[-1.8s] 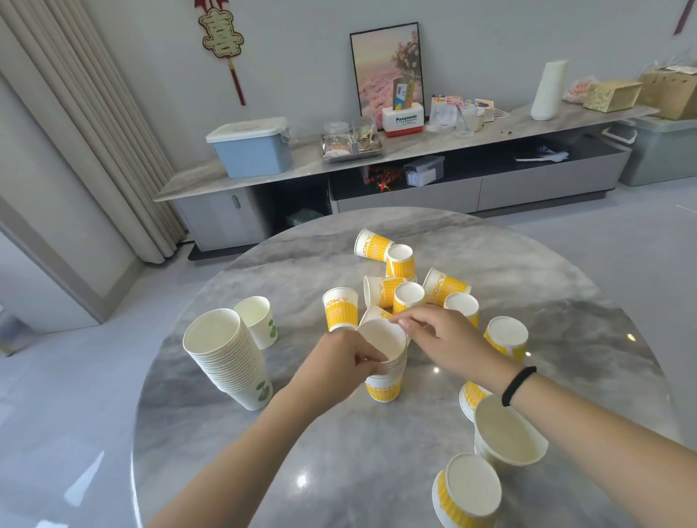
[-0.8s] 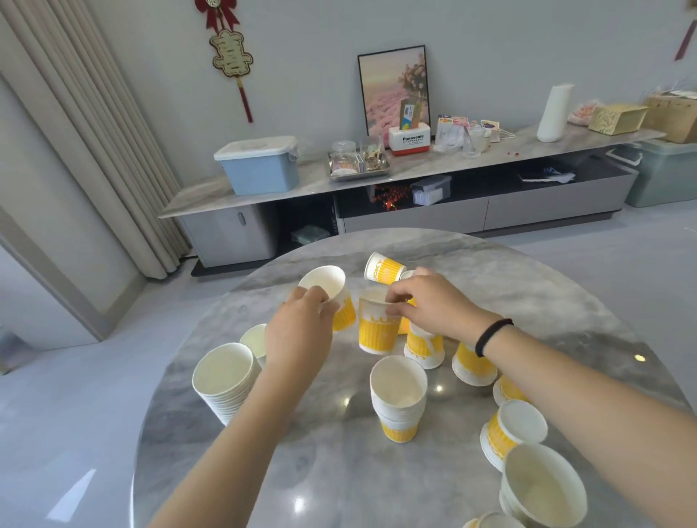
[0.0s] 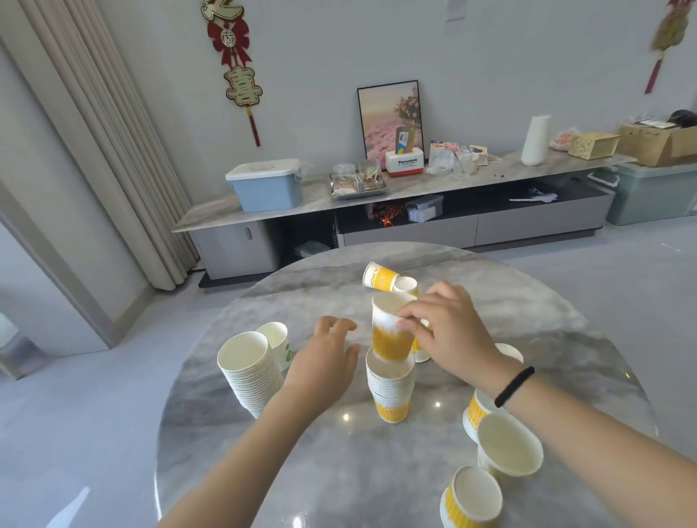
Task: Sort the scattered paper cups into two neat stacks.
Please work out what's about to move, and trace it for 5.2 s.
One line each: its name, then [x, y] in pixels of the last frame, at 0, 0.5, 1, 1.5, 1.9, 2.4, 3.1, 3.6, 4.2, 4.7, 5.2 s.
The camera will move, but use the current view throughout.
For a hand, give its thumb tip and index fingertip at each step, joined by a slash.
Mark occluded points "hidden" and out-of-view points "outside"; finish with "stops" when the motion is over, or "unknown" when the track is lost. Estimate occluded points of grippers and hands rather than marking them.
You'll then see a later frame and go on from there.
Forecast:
yellow paper cup: [390, 313] [390, 313] [379, 300] [391, 284] hidden hidden hidden hidden hidden hidden hidden
yellow paper cup: [420, 348] [413, 332] [410, 317] [411, 291] [414, 264] [410, 283] hidden hidden hidden hidden hidden
yellow paper cup: [380, 277] [380, 277] [380, 277] [380, 277] [381, 275] [367, 282] [391, 287] [382, 319] [379, 319] [378, 290] hidden
yellow paper cup: [444, 316] [444, 316] [444, 316] [444, 316] [444, 316] [444, 316] [446, 316] [400, 265] hidden hidden hidden
yellow paper cup: [459, 348] [459, 348] [459, 348] [459, 348] [459, 348] [459, 348] [459, 348] [459, 348] [459, 348] [439, 316] [424, 284]
left hand: [360, 342]/[355, 323] [363, 319]/[368, 315] [364, 309]/[366, 320] [389, 273]/[397, 280] [367, 278]/[362, 271] [356, 274]/[359, 275] [384, 270]/[380, 273] [383, 323]/[380, 312] [391, 325]/[366, 286] [394, 295]/[363, 250] [414, 360]/[374, 300]
right hand: [399, 318]/[402, 323] [399, 312]/[400, 308] [406, 317]/[417, 299] [404, 297]/[411, 283] [412, 264]/[420, 243] [402, 282]/[411, 269] [419, 324]/[425, 300] [387, 264]/[407, 238] [411, 320]/[417, 303] [437, 315]/[448, 303] [429, 293]/[424, 285]

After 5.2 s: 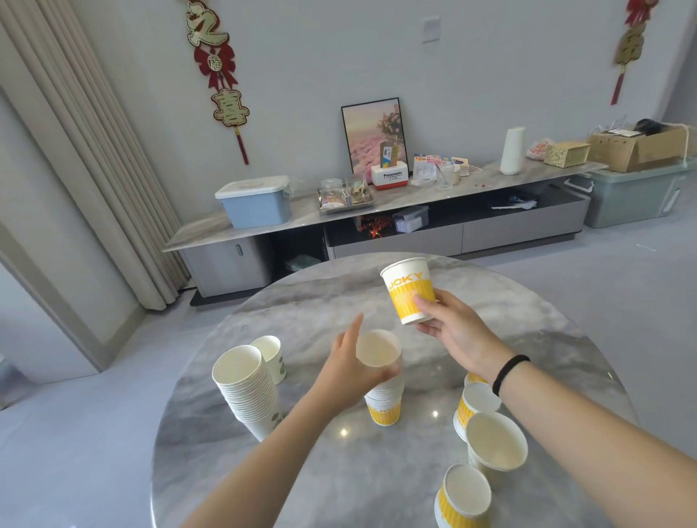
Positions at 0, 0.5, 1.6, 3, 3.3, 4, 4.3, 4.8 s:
white leaf-print paper cup: [494, 445] [494, 445] [494, 445] [494, 445] [494, 445] [479, 434] [460, 387] [430, 338]
yellow paper cup: [408, 291] [374, 336] hidden hidden hidden hidden hidden hidden
yellow paper cup: [476, 379] [476, 379] [490, 371] [473, 357] [461, 348] [439, 371] [375, 324] hidden
yellow paper cup: [475, 408] [475, 408] [475, 405] [457, 379] [438, 342] [414, 355] [359, 305] hidden
left hand: [401, 364]/[362, 309] [368, 325]/[350, 304] [495, 386]/[471, 368] [455, 355]/[464, 356] [455, 331]/[442, 310] [436, 360]/[417, 318] [382, 319]/[379, 285] [361, 335]/[361, 313]
right hand: [413, 299]/[409, 292] [390, 340]/[385, 316] [483, 363]/[481, 345] [473, 350]/[479, 339] [481, 372]/[482, 360] [487, 461]/[463, 392] [456, 406]/[454, 344] [413, 354]/[427, 290]

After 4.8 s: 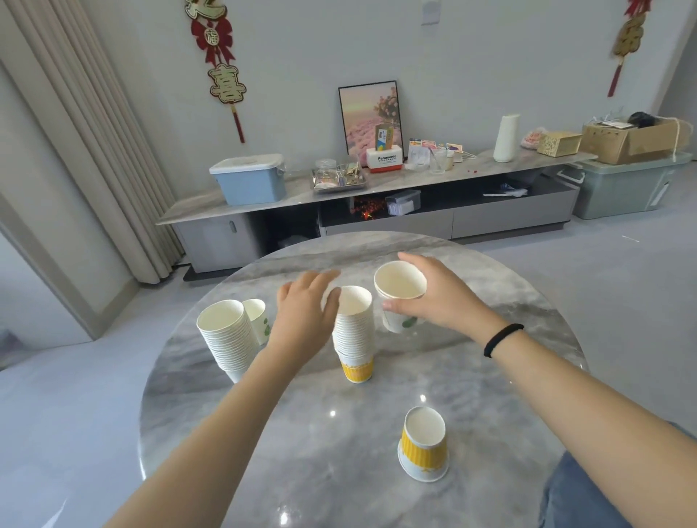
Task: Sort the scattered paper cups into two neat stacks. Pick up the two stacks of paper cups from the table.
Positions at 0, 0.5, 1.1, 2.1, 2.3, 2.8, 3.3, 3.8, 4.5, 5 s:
stack of white leaf-print paper cups: [231, 340] [231, 340] [245, 338] [279, 314] stops
white leaf-print paper cup: [256, 319] hidden hidden [218, 258] [257, 254] [281, 287] hidden hidden hidden hidden
white leaf-print paper cup: [400, 295] [229, 266] [239, 306] hidden hidden hidden hidden hidden hidden hidden
yellow paper cup: [423, 443] [423, 443] [423, 443] [423, 443] [423, 443] [423, 443] [421, 443] [378, 341] [346, 297] hidden
left hand: [334, 286]/[336, 268] [178, 292]/[195, 280] [221, 303]/[248, 316] [213, 269]/[218, 265] [247, 258]/[253, 255] [286, 286]/[283, 271] [354, 352]/[353, 341] [342, 323]/[354, 326] [355, 301]/[363, 299] [310, 339]/[272, 314]
right hand: [380, 302]/[398, 249] [199, 269]/[226, 219] [221, 297]/[234, 278] [309, 269]/[307, 262] [325, 277]/[321, 271] [368, 322]/[365, 314] [412, 455]/[403, 414] [384, 348]/[389, 326] [357, 340]/[363, 300] [336, 370]/[345, 329]

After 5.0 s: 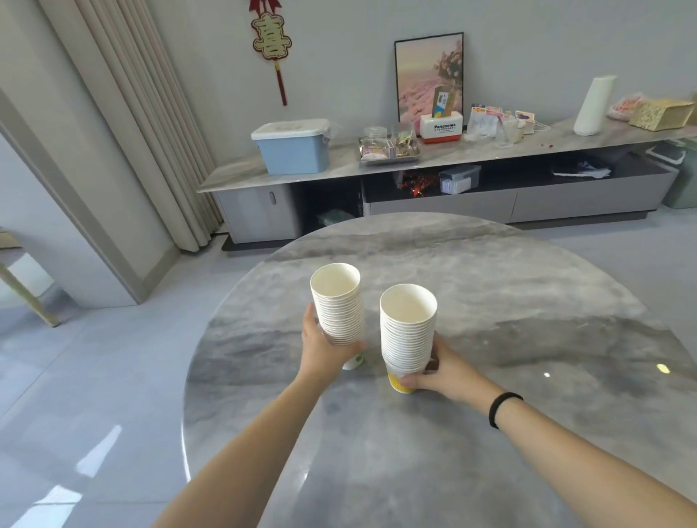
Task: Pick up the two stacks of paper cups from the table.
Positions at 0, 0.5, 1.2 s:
stack of yellow paper cups: [407, 336] [324, 306] [269, 303]
stack of white leaf-print paper cups: [339, 315] [264, 275] [256, 252]
left hand: [369, 346]/[324, 309] [290, 299]/[268, 284] [245, 303]/[264, 299]
right hand: [400, 386]/[408, 335] [320, 345]/[328, 309] [258, 339]/[280, 309]

